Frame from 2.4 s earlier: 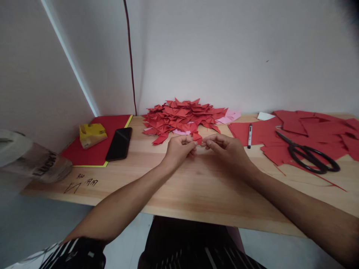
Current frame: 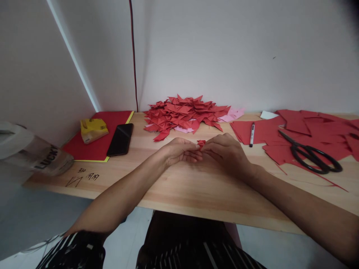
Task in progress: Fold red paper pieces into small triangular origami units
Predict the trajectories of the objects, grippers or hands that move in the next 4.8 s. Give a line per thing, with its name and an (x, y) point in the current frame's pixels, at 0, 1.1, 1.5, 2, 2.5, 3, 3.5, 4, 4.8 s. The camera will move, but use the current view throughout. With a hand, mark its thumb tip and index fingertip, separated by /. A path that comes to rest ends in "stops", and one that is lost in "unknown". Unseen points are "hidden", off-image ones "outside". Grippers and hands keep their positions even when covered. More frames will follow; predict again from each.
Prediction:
folded red paper piece: (201, 143) (206, 137) (205, 138) (205, 138) (205, 138) (206, 137) (205, 138) (204, 138) (207, 136)
left hand: (201, 147)/(201, 151) (202, 144)/(202, 145) (201, 147)/(202, 146) (200, 147)/(201, 145) (200, 147)/(201, 145) stops
right hand: (204, 149)/(202, 153) (204, 144)/(206, 150) (206, 147)/(207, 151) (205, 148)/(205, 151) (206, 147)/(206, 151) (206, 147)/(206, 151) (206, 147)/(207, 152) (205, 147)/(208, 152) (211, 135)/(211, 141)

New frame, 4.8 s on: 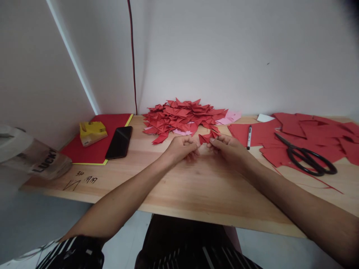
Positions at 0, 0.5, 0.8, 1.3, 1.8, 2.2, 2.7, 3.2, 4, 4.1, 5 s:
folded red paper piece: (205, 139) (204, 139) (202, 137) (201, 137) (199, 136) (198, 138) (198, 138) (197, 141) (197, 146) stops
white pen with black ends: (249, 137) (249, 137) (249, 137) (249, 137) (249, 137) (249, 137) (249, 137) (249, 137) (249, 137) (249, 137) (241, 134)
left hand: (200, 145)/(197, 147) (201, 146)/(199, 148) (193, 139)/(191, 142) (189, 137)/(187, 140) (187, 136)/(186, 138) (186, 137)/(184, 139) (183, 137)/(181, 139) (179, 139)/(177, 142) (187, 139)/(190, 133) (193, 148)/(195, 136) (194, 150)/(193, 147)
right hand: (209, 138)/(209, 144) (208, 139)/(207, 143) (209, 139)/(212, 144) (208, 140)/(212, 145) (208, 139)/(209, 141) (208, 140)/(208, 141) (214, 140)/(215, 146) (218, 142)/(218, 147) (219, 140)/(219, 145) (223, 137)/(222, 142) (253, 136)/(252, 138)

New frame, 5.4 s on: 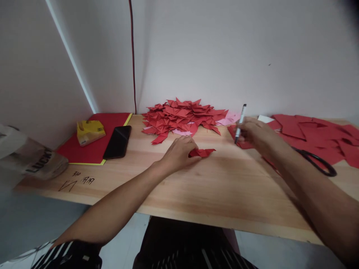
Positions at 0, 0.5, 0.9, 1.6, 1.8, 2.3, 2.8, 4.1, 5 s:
white pen with black ends: (241, 123) (226, 143) (226, 149) (225, 151) (224, 151) (224, 151) (223, 151) (223, 152) (227, 149)
right hand: (236, 124)/(240, 127) (214, 142)/(214, 148) (210, 148)/(210, 154) (209, 150)/(210, 155) (209, 150)/(209, 155) (209, 150)/(210, 155) (209, 150)/(210, 155) (208, 151)/(208, 156) (211, 147)/(211, 152)

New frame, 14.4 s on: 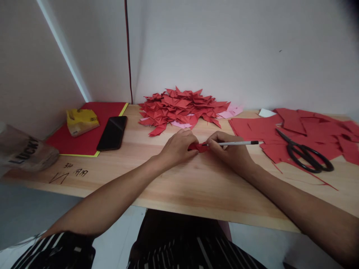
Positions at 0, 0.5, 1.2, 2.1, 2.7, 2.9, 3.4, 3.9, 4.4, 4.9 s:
folded red paper piece: (200, 148) (200, 147) (200, 148) (199, 148) (199, 148) (199, 148) (200, 148) (200, 147) (201, 144) (185, 123)
white pen with black ends: (230, 143) (228, 143) (228, 143) (226, 144) (226, 144) (226, 144) (228, 143) (223, 144) (223, 142) (233, 136)
left hand: (195, 150)/(196, 148) (195, 149)/(196, 147) (195, 149)/(196, 147) (196, 150)/(197, 147) (196, 150)/(197, 147) (196, 150)/(197, 148) (195, 150)/(197, 147) (195, 150)/(198, 147) (189, 145)/(197, 144) (179, 127)/(181, 123)
right hand: (210, 142)/(211, 147) (210, 142)/(210, 147) (210, 142)/(210, 147) (207, 143)/(206, 148) (206, 143)/(206, 147) (206, 143)/(206, 147) (207, 141)/(207, 146) (207, 142)/(206, 140) (211, 138)/(208, 137) (221, 128)/(217, 131)

